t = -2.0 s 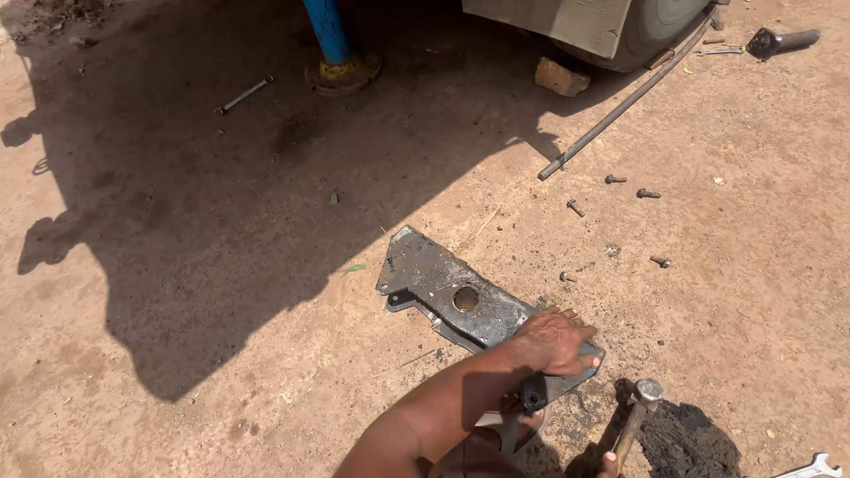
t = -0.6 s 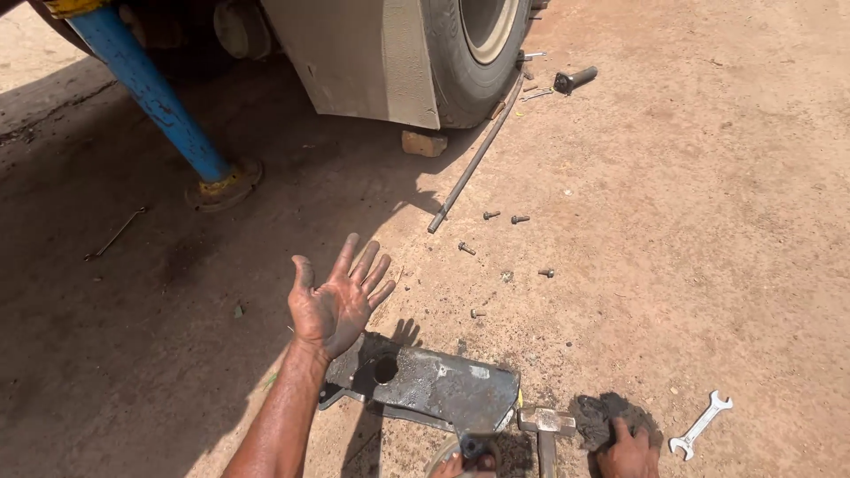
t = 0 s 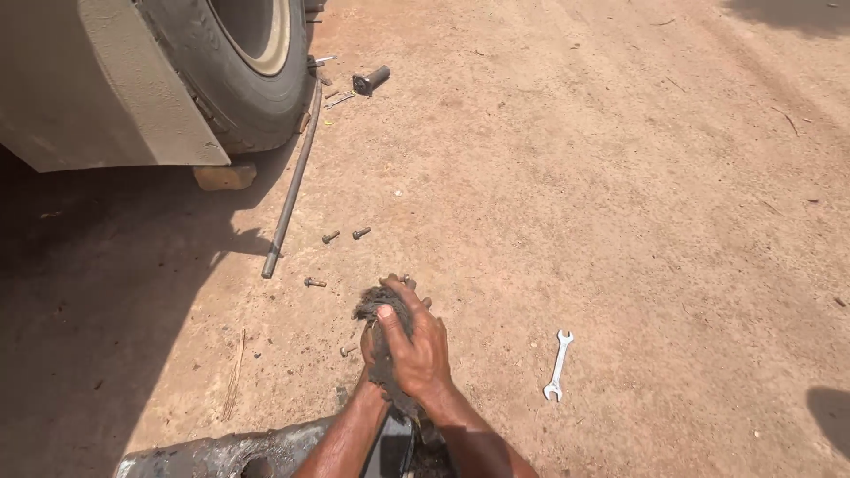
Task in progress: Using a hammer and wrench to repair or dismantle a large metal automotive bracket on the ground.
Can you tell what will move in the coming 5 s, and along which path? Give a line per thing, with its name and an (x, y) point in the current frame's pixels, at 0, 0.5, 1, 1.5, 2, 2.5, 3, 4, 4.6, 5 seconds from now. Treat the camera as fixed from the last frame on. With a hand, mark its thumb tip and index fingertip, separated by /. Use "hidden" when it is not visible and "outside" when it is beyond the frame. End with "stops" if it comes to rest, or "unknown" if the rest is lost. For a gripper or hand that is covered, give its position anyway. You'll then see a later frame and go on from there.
large grey metal bracket: (272, 455) (272, 455) (272, 455) (272, 455) (272, 455) (272, 455) outside outside outside outside
black greasy rag: (382, 332) (409, 327) (433, 322) (331, 385) (318, 396) (361, 381) (540, 440) (526, 453) (509, 471) (509, 471)
long silver ring wrench: outside outside outside outside outside outside outside (144, 443) (492, 421) (440, 392)
right hand: (380, 309)/(386, 287) (412, 331)/(405, 332) (410, 293)/(418, 298) (330, 368)/(341, 348) (338, 361)/(343, 347) (371, 346)/(385, 335) (535, 470)/(546, 441) outside/(531, 448) (485, 423)/(475, 413) (458, 390)/(469, 391)

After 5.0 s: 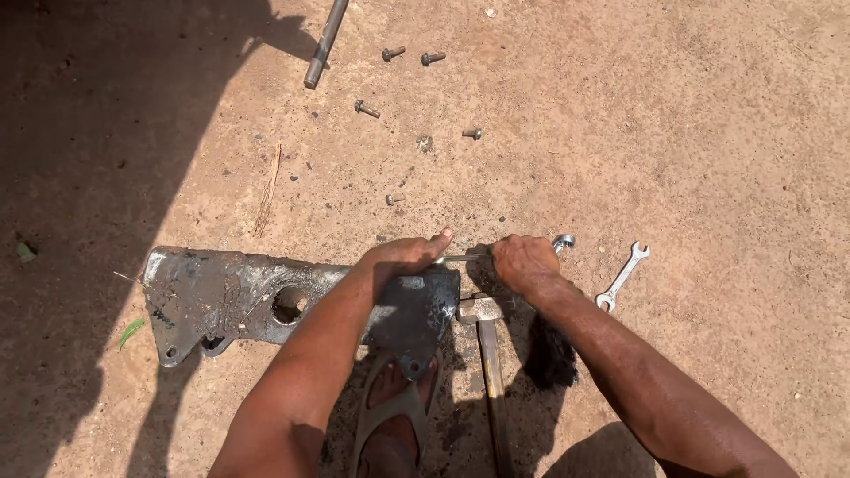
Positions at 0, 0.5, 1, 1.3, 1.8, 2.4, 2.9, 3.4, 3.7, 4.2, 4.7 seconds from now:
large grey metal bracket: (305, 303) (304, 301) (296, 304) (316, 317) (262, 273) (261, 309) (262, 294) (261, 300) (272, 317) (266, 302) (254, 296)
wooden-handled hammer: (489, 361) (489, 361) (489, 361) (489, 361) (456, 338) (470, 355) (528, 276) (737, 327) (540, 312) (661, 224) (598, 223)
long silver ring wrench: (491, 255) (491, 252) (491, 261) (492, 267) (464, 233) (460, 252) (467, 255) (457, 253) (469, 273) (464, 256) (455, 251)
left hand: (448, 229)/(438, 251) (449, 234)/(434, 246) (446, 240)/(433, 258) (459, 238)/(426, 240) (426, 284)/(411, 237) (419, 305)/(400, 289) (436, 295)/(412, 272) (433, 292)/(405, 276) (438, 290)/(413, 269) (433, 290)/(408, 280) (427, 284)/(402, 272)
right hand: (506, 256)/(517, 261) (506, 251)/(520, 258) (501, 263)/(486, 258) (504, 282)/(506, 253) (447, 369)/(463, 364) (481, 394)/(491, 394) (544, 331)/(546, 331) (725, 348)/(626, 290) (556, 331)/(549, 357) (596, 323)/(564, 335) (574, 299)/(564, 326)

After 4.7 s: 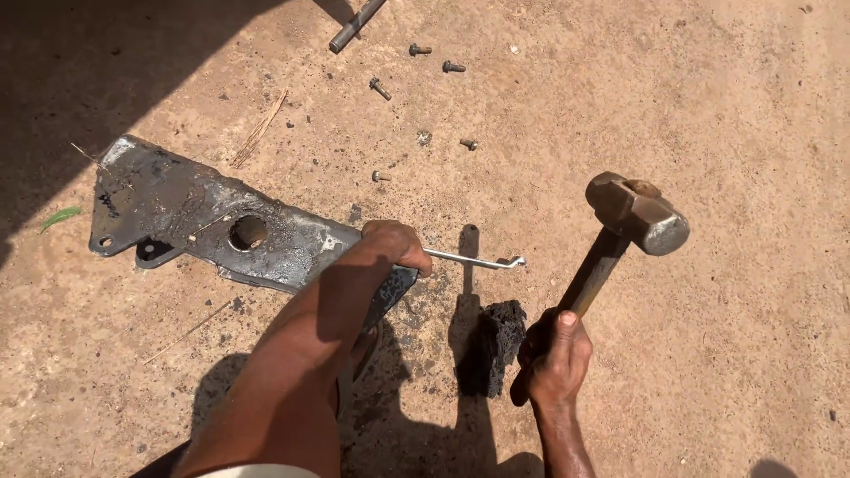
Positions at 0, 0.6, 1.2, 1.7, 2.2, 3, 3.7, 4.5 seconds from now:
large grey metal bracket: (266, 239) (281, 247) (249, 246) (249, 246) (249, 246) (266, 232) (263, 245) (275, 244)
wooden-handled hammer: (602, 263) (487, 363) (433, 371) (463, 356) (484, 356) stops
long silver ring wrench: (462, 259) (333, 167) (330, 125) (342, 150) (505, 162) (485, 260) (475, 252) (486, 247)
left hand: (431, 279)/(407, 264) (439, 283)/(412, 263) (331, 164)/(331, 121) (345, 155)/(342, 151) (503, 183)/(489, 184) (446, 230)/(421, 244) (434, 229)/(408, 237) (439, 230)/(413, 238)
right hand: (566, 321)/(545, 347) (481, 392)/(468, 426) (426, 413)/(444, 414) (473, 383)/(497, 384) (477, 230)/(507, 201) (491, 265)/(498, 262) (490, 258)/(499, 257) (508, 266)/(525, 237)

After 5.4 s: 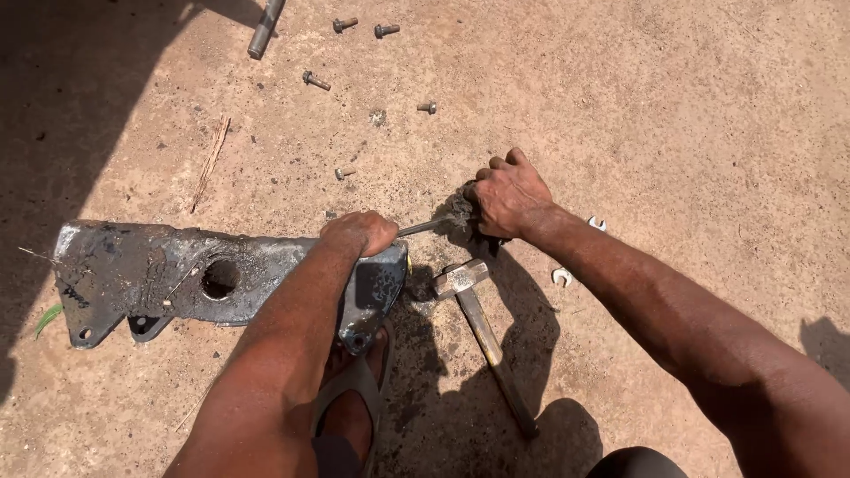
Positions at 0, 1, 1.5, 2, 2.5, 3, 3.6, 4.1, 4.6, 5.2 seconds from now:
large grey metal bracket: (240, 279) (255, 272) (244, 267) (259, 263) (261, 266) (265, 266) (252, 275) (255, 289) (249, 281) (242, 276)
wooden-handled hammer: (481, 329) (491, 329) (453, 228) (500, 240) (511, 200) (569, 156) (543, 254) (539, 249) (537, 265) (504, 277)
black greasy rag: (471, 215) (541, 284) stops
long silver ring wrench: (438, 223) (464, 215) (454, 214) (471, 211) (465, 224) (468, 220) (463, 229) (463, 256) (462, 244) (454, 242)
left hand: (383, 225)/(367, 236) (382, 238)/(391, 237) (387, 234)/(383, 239) (386, 237)/(389, 238) (394, 241)/(400, 244) (407, 225)/(398, 228) (392, 241)/(394, 245) (394, 252)/(395, 254) (386, 255)/(392, 255) (387, 246)/(388, 251)
right hand: (461, 219)/(476, 204) (518, 364)/(520, 362) (513, 258)/(525, 264) (523, 253)/(510, 254) (552, 236)/(548, 260) (595, 239)/(569, 256) (589, 281)/(580, 313) (555, 261)/(553, 281) (550, 301)/(539, 296) (530, 302)/(523, 326)

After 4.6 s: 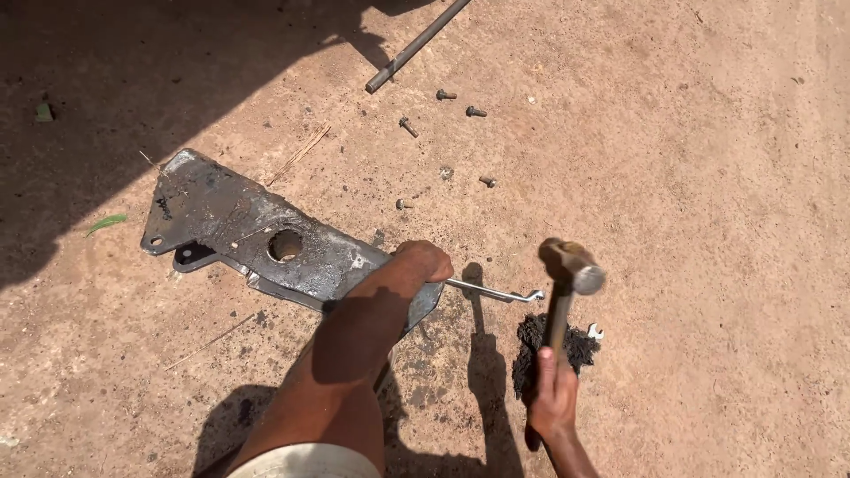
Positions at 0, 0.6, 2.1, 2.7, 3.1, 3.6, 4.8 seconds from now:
wooden-handled hammer: (558, 319) (525, 321) (484, 381) (484, 381) (485, 374) (502, 350) (608, 246)
left hand: (420, 277)/(423, 279) (423, 269)/(422, 274) (442, 267)/(427, 279) (432, 269)/(425, 278) (438, 268)/(430, 276) (429, 263)/(426, 267) (421, 264)/(424, 268)
right hand: (554, 358)/(544, 353) (537, 353)/(521, 375) (484, 278)/(480, 269) (490, 285)/(477, 277) (488, 382)/(512, 369) (518, 391)/(507, 398) (626, 303)/(586, 317)

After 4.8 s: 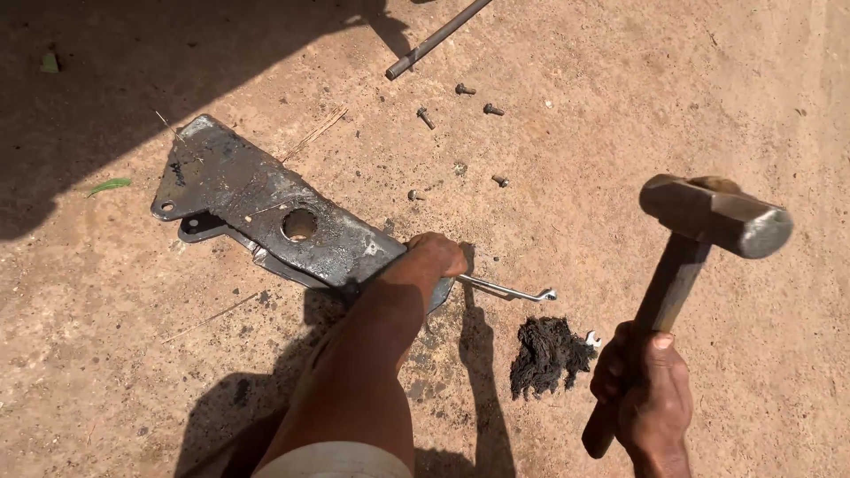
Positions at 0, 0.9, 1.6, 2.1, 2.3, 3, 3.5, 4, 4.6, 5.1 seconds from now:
wooden-handled hammer: (675, 281) (472, 396) (472, 396) (472, 396) (472, 396) (574, 309) (557, 296) (536, 332) (523, 329) (478, 396)
left hand: (435, 267)/(437, 271) (450, 264)/(445, 269) (454, 268)/(442, 276) (457, 268)/(443, 274) (453, 269)/(443, 276) (434, 263)/(429, 267) (444, 269)/(431, 272) stops
right hand: (671, 336)/(622, 344) (505, 343)/(524, 332) (501, 283)/(500, 283) (489, 297)/(494, 276) (491, 386)/(509, 374) (591, 361)/(555, 371) (565, 317)/(553, 345) (545, 361)/(539, 374) (536, 358)/(525, 375) (477, 415)/(479, 433)

